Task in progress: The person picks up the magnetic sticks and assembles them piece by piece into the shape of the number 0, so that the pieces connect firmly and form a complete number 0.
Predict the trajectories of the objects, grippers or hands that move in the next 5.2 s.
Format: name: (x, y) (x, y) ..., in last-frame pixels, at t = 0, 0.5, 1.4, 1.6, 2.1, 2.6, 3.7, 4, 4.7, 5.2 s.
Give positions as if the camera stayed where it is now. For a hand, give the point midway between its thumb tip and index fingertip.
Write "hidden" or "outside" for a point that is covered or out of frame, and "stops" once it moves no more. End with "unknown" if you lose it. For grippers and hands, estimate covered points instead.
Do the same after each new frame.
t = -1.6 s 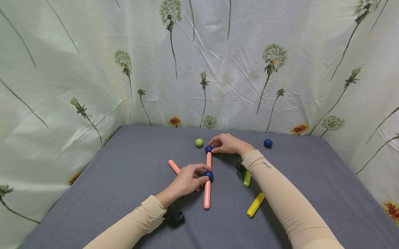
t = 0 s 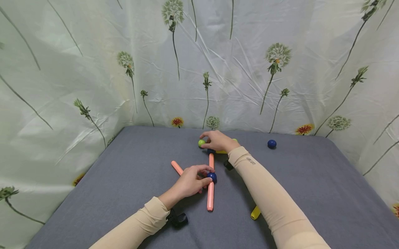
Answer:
light green ball: (202, 143) (203, 144) (214, 142) (217, 145) (219, 156) (225, 172) (220, 214) (218, 216) (213, 217) (211, 218)
right hand: (199, 144) (199, 145) (211, 143) (214, 146) (217, 158) (222, 176) (218, 219) (215, 221) (209, 221) (208, 221)

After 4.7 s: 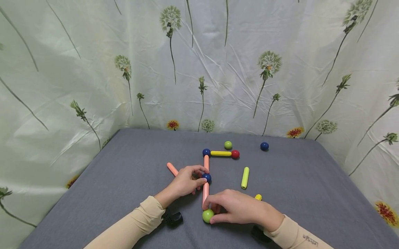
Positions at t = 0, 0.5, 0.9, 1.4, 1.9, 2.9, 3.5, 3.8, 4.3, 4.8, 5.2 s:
left hand: (206, 179) (206, 179) (206, 178) (206, 178) (206, 178) (206, 177) (204, 186) (205, 201) (208, 216) stops
right hand: (205, 220) (204, 220) (202, 220) (201, 220) (204, 220) (202, 219) (214, 196) (213, 181) (194, 168) (181, 166) (178, 170)

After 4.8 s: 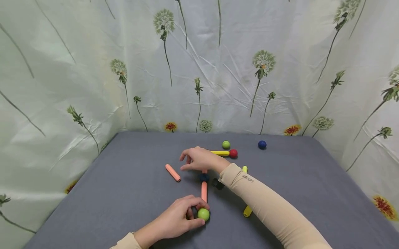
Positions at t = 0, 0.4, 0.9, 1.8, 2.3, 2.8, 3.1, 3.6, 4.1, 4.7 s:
pink magnetic stick: (173, 173) (173, 173) (173, 173) (174, 171) (176, 174) (189, 168) (204, 171) (221, 187) (224, 202) (222, 209)
right hand: (179, 167) (175, 171) (174, 173) (178, 175) (180, 175) (195, 171) (210, 175) (227, 191) (231, 206) (229, 212)

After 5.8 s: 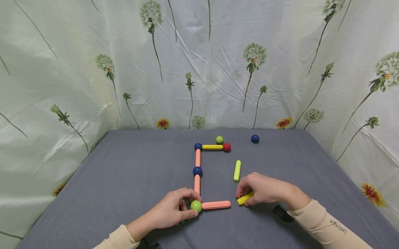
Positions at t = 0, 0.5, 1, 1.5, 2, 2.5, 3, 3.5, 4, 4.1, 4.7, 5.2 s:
yellow magnetic stick: (247, 197) (251, 187) (253, 176) (251, 173) (252, 169) stops
lime green magnetic stick: (237, 171) (237, 171) (237, 171) (238, 171) (243, 166) stops
right hand: (240, 205) (245, 193) (247, 183) (241, 175) (246, 172) (243, 165) (225, 145) (215, 139) (215, 141) (215, 141) (217, 139) (224, 144)

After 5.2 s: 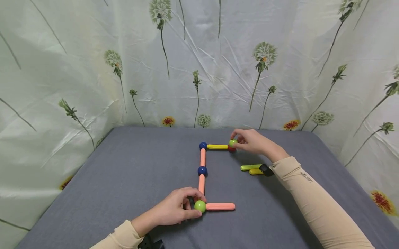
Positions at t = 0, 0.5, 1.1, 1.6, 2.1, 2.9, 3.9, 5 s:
light green ball: (233, 144) (240, 158) (250, 182) (249, 196) (246, 200) (243, 203) (241, 207) (241, 208)
right hand: (230, 144) (238, 160) (246, 183) (246, 197) (244, 201) (241, 204) stops

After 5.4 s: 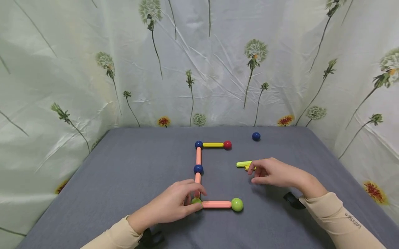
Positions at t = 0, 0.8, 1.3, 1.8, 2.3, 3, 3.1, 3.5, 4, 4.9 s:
yellow magnetic stick: (254, 167) (256, 167) (257, 166) (261, 165) (265, 171) (264, 174) (263, 174) (254, 175) (246, 176) (237, 181)
left hand: (204, 205) (235, 209) (237, 210) (235, 207) (231, 207) (225, 209) stops
right hand: (249, 181) (247, 167) (249, 165) (253, 163) (259, 173) (260, 176) (258, 175) (251, 176) (244, 176) (235, 181)

